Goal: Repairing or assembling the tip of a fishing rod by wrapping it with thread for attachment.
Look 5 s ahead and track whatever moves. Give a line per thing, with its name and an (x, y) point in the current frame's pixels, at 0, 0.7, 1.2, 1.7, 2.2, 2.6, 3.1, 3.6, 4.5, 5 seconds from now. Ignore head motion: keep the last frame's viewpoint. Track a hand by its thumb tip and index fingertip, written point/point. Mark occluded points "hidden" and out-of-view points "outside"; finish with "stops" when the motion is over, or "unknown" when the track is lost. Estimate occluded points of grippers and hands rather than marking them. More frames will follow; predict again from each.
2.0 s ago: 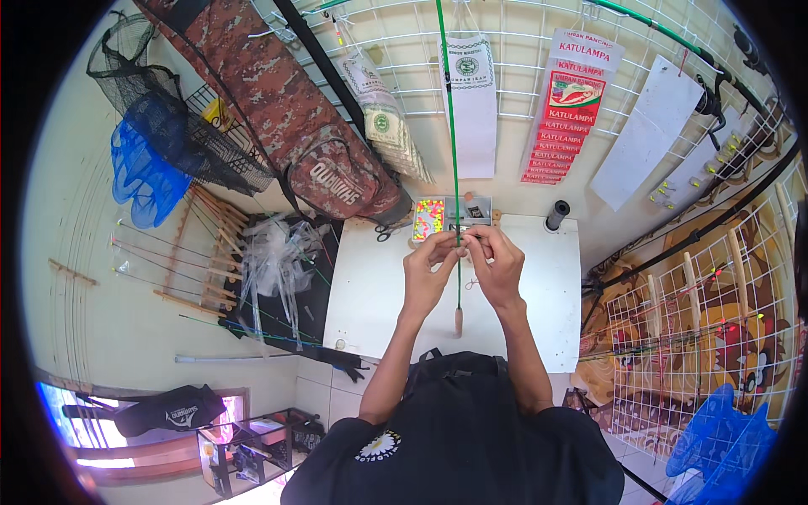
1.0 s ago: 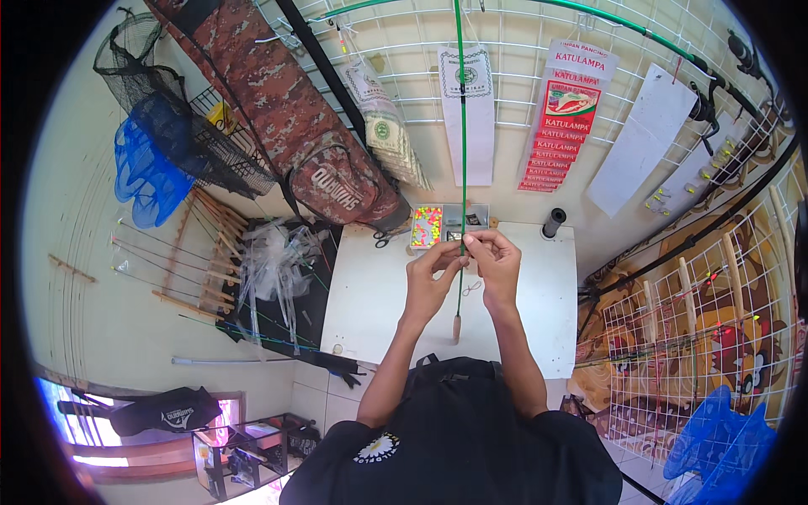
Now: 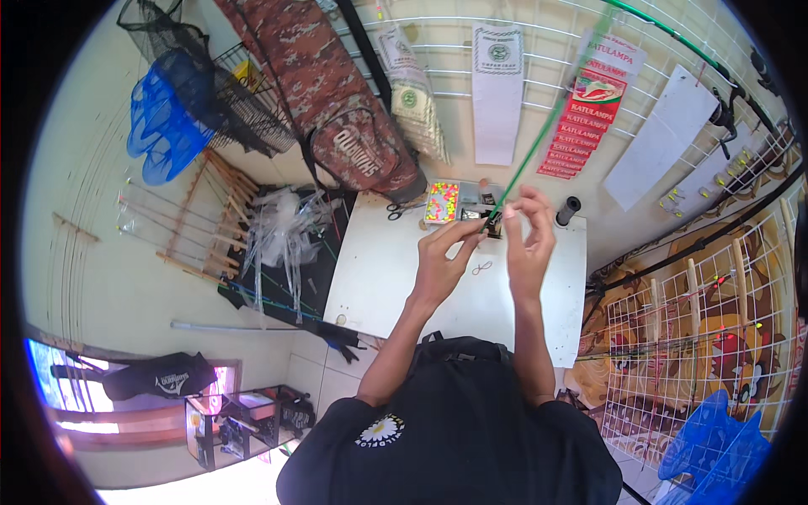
green fishing rod with wooden handle: (533, 154) (539, 187) (530, 188) (513, 202) (501, 202) stops
left hand: (479, 239)/(480, 222) (418, 253)/(426, 238) (402, 258)/(412, 245) (404, 252)/(411, 231) (463, 225)/(473, 207) (462, 228)/(468, 208) stops
right hand: (505, 214)/(509, 209) (552, 225)/(549, 221) (518, 200)/(515, 197) (493, 215)/(492, 214) (485, 225)/(487, 219) (491, 227)/(503, 221) (487, 226)/(497, 218) (491, 222)/(504, 216) stops

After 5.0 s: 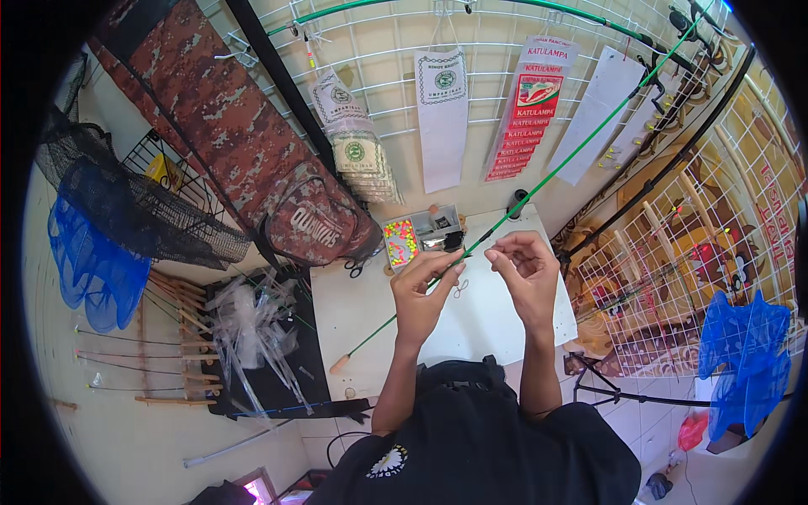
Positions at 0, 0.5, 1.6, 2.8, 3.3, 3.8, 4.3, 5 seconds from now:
green fishing rod with wooden handle: (489, 234) (487, 236) (486, 237) (488, 236) (490, 234) (493, 236) (503, 243) (524, 263)
left hand: (458, 269)/(457, 250) (459, 271)/(459, 253) (458, 271)/(458, 253) (457, 273)/(456, 253) (458, 274)/(457, 254) (462, 272)/(463, 255) (471, 275)/(473, 260) (499, 288)/(491, 270)
right hand: (490, 254)/(499, 244) (489, 255)/(518, 237) (491, 250)/(522, 240) (491, 249)/(494, 232) (490, 246)/(491, 235) (498, 240)/(496, 236) (524, 239)/(521, 237) (615, 229)/(613, 227)

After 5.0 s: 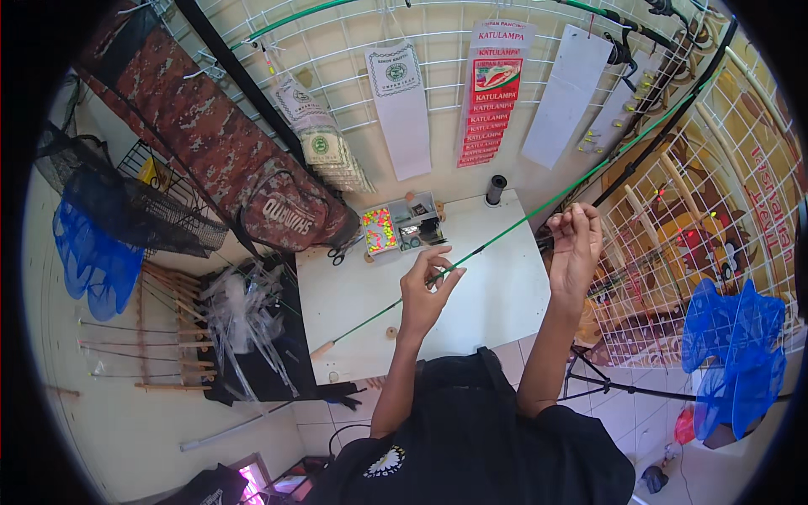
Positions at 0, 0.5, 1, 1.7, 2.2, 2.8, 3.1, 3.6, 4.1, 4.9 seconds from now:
green fishing rod with wooden handle: (486, 246) (494, 237) (511, 231) (540, 221) (571, 197) (568, 194) (570, 195) (564, 199) (565, 199) (558, 195)
left hand: (461, 271)/(453, 254) (470, 269)/(462, 267) (468, 267)/(462, 270) (521, 246)/(505, 210) (563, 204)/(560, 202) (562, 203)/(560, 196) (564, 204)/(561, 197) (570, 208)/(562, 199) (571, 206)/(563, 200) (562, 202)/(559, 192)
right hand: (580, 210)/(578, 209) (585, 198)/(584, 186) (595, 192)/(591, 189) (598, 185)/(594, 185) (598, 187)/(594, 187) (587, 198)/(593, 188) (590, 195)/(589, 191) (578, 209)/(577, 205) stops

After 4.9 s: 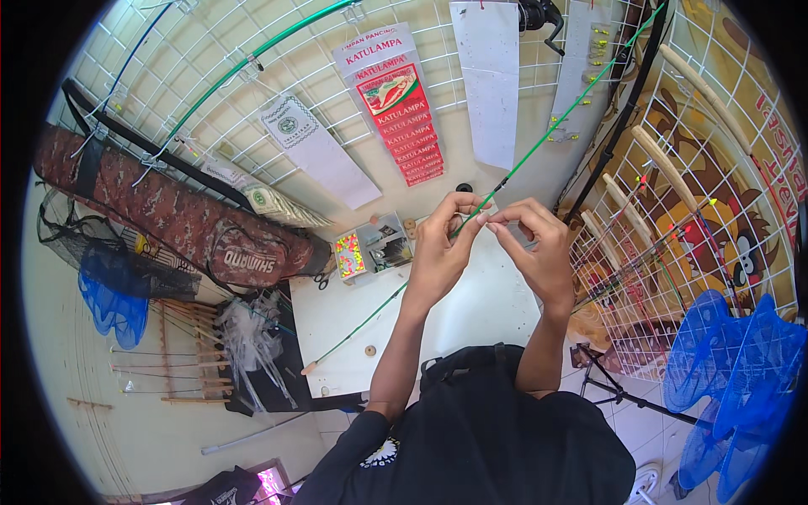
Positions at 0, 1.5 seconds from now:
right hand: (496, 228)/(499, 218) (516, 204)/(522, 197)

